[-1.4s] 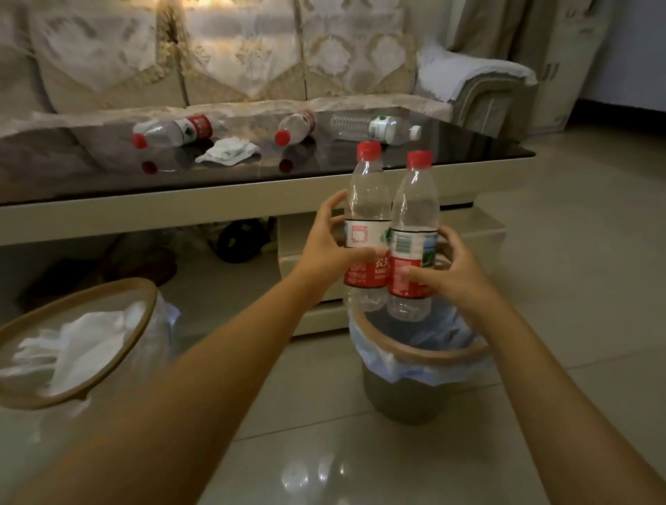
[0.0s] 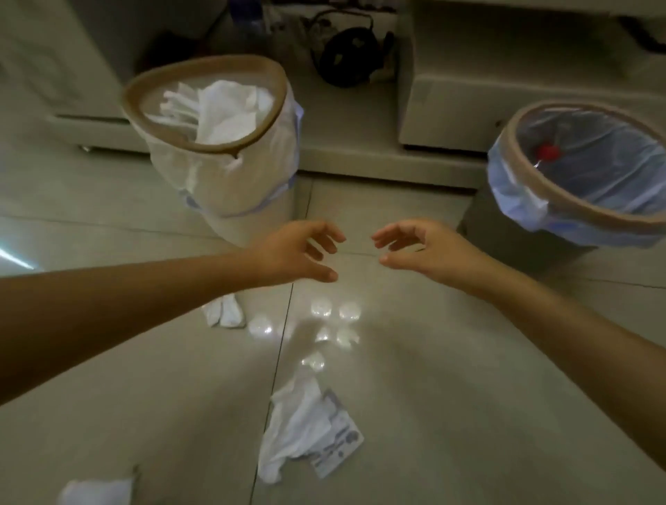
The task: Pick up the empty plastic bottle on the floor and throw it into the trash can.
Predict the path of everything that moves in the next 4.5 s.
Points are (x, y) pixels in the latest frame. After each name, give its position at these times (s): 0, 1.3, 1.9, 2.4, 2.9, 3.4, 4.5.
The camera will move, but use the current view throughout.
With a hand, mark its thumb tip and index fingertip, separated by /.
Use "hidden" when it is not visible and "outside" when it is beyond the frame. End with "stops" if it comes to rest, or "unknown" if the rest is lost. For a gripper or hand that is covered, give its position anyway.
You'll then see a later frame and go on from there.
small folded white tissue: (224, 310) (261, 365) hidden hidden hidden hidden hidden
crumpled tissue with printed wrapper: (306, 427) (306, 427) (298, 417) (301, 375) (246, 191) (173, 55) (198, 123)
left hand: (341, 276)/(346, 239) (266, 364)/(287, 360) (257, 369)/(280, 365) (247, 349)/(268, 339) (180, 220)/(184, 188) (190, 98)/(195, 70) (194, 220)/(179, 170)
right hand: (377, 259)/(369, 236) (283, 444)/(307, 364) (287, 471)/(291, 423) (309, 388)/(303, 380) (247, 220)/(235, 188) (173, 71)/(172, 48) (223, 252)/(222, 205)

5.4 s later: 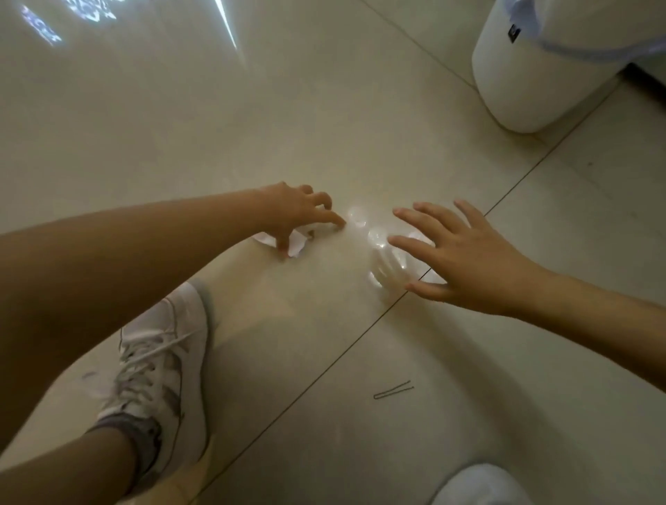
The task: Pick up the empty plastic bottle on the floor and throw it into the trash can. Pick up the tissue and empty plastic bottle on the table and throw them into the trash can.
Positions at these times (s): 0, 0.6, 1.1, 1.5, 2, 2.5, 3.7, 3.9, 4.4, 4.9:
rectangular white tissue: (288, 241) (324, 262) (363, 281) (374, 246) outside hidden hidden hidden hidden hidden
black hairpin: (393, 390) (393, 390) (372, 384) (376, 324) outside outside hidden hidden hidden hidden
left hand: (286, 253)/(343, 219) (319, 256)/(328, 257) (358, 273)/(366, 274) (370, 240)/(378, 241) outside outside unknown
right hand: (408, 284)/(397, 239) (407, 375)/(380, 323) (384, 355)/(386, 363) (392, 305)/(389, 308) outside outside unknown

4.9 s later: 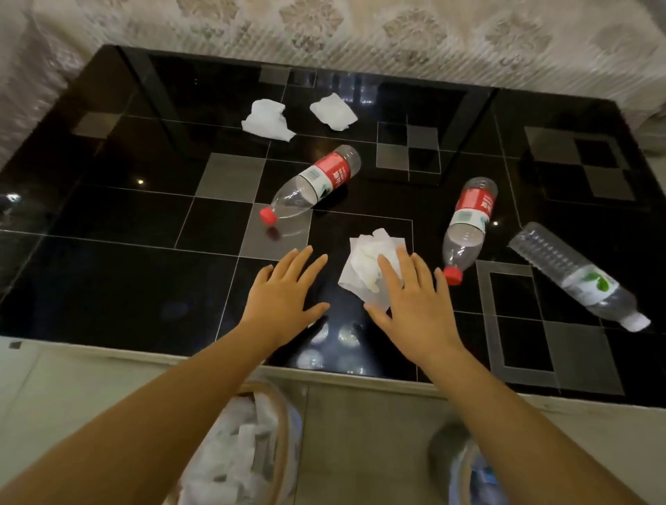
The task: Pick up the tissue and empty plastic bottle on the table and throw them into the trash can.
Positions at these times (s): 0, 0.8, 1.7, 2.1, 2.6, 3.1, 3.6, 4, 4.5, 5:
large crumpled white tissue: (371, 264) (369, 250) (247, 431) (207, 468) (230, 447) (230, 447) (230, 447) hidden hidden hidden
red-capped plastic bottle: (312, 185) (322, 179) (247, 309) (236, 343) (370, 373) (516, 452) (496, 468) (508, 483) stops
red-capped plastic bottle: (469, 228) (469, 228) (469, 228) (469, 228) (469, 228) (469, 228) (469, 228) (469, 228) (472, 228) (438, 212)
white-capped ribbed plastic bottle: (578, 276) (578, 276) (578, 276) (578, 276) (578, 276) (578, 276) (578, 276) (578, 276) (573, 271) (573, 289)
left hand: (329, 299)/(324, 248) (313, 212)/(301, 172) (236, 373)/(207, 326) (210, 421)/(182, 369) (318, 434)/(338, 376) (501, 485)/(498, 390) (528, 467)/(522, 393) (491, 402)/(492, 344) (512, 239)/(485, 194) (458, 213)/(479, 196)
right hand: (366, 300)/(383, 250) (361, 265)/(360, 237) (249, 482)/(234, 443) outside/(208, 478) (370, 416)/(358, 355) outside/(558, 459) (536, 488)/(563, 462) (622, 415)/(633, 378) (566, 288)/(597, 260) (570, 259)/(603, 243)

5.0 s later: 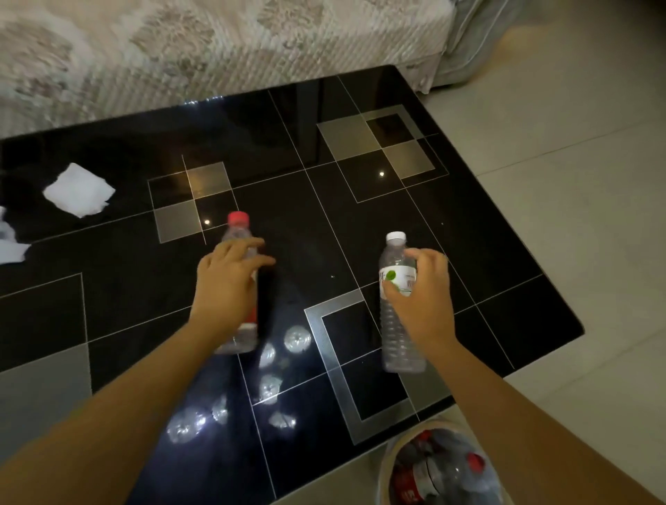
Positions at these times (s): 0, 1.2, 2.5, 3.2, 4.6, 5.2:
red-capped plastic bottle: (238, 283) (468, 469) (423, 476) stops
white-capped ribbed plastic bottle: (400, 304) (520, 485) (458, 498) stops
ragged white tissue: (10, 242) (10, 242) (10, 242) (10, 242) (41, 258) (92, 392)
squarish white tissue: (79, 191) (79, 191) (79, 191) (79, 191) (70, 226) (122, 390)
left hand: (256, 280)/(270, 251) outside/(483, 434) (429, 434)/(404, 391) (101, 383)/(76, 349) (29, 280)/(28, 261) (64, 428)/(75, 405)
right hand: (381, 284)/(403, 253) outside/(546, 452) (488, 453)/(483, 405) (191, 353)/(190, 310) (82, 240)/(67, 223) (137, 403)/(124, 387)

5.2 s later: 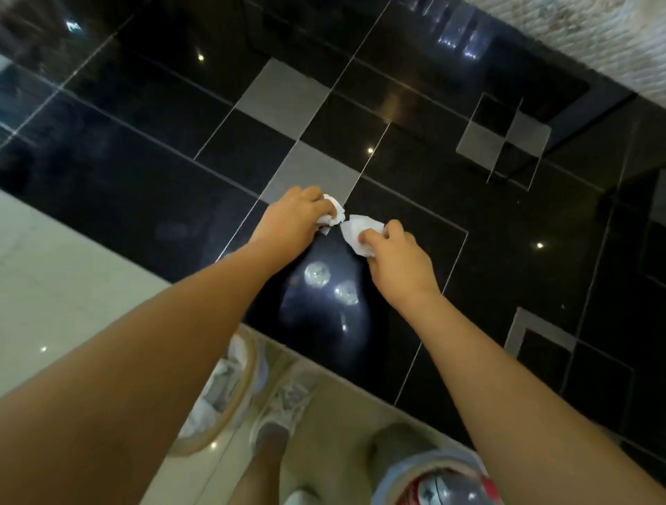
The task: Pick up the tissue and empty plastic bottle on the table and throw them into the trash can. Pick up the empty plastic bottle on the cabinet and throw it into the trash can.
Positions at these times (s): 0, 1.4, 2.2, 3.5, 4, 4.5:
ragged white tissue: (330, 211) (190, 373) (327, 431) hidden hidden hidden
squarish white tissue: (362, 232) (207, 377) (352, 453) hidden hidden hidden
white trash can with tan rim: (216, 394) (189, 389) (340, 455) hidden hidden hidden
left hand: (317, 220)/(331, 212) (240, 430)/(246, 387) outside/(360, 504) unknown
right hand: (370, 252)/(365, 232) (265, 432)/(279, 392) outside/(401, 499) unknown

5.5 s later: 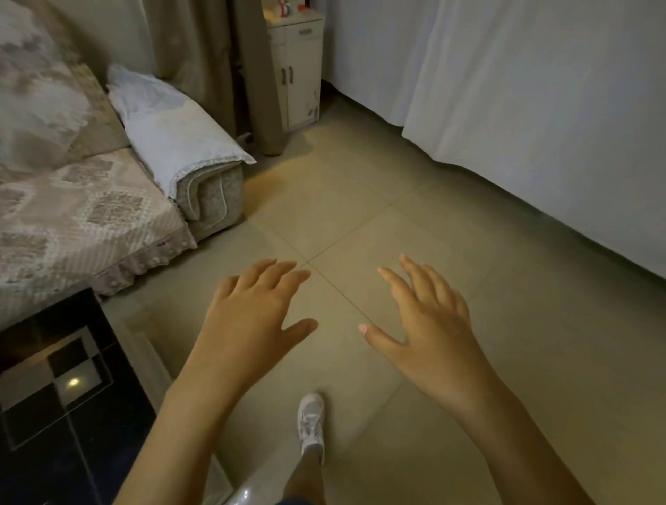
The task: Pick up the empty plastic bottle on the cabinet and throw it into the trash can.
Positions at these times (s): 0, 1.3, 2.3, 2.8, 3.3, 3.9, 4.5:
red-capped bottle with landscape label: hidden (288, 11) (288, 11) (288, 11) (288, 11) (289, 11) (273, 1)
left hand: (324, 313)/(315, 255) (350, 60)/(345, 44) (341, 16)/(337, 6) (317, 1)/outside outside (292, 12)/(285, 5) outside
right hand: (362, 318)/(380, 256) (371, 45)/(370, 41) (353, 8)/(351, 8) outside outside outside outside

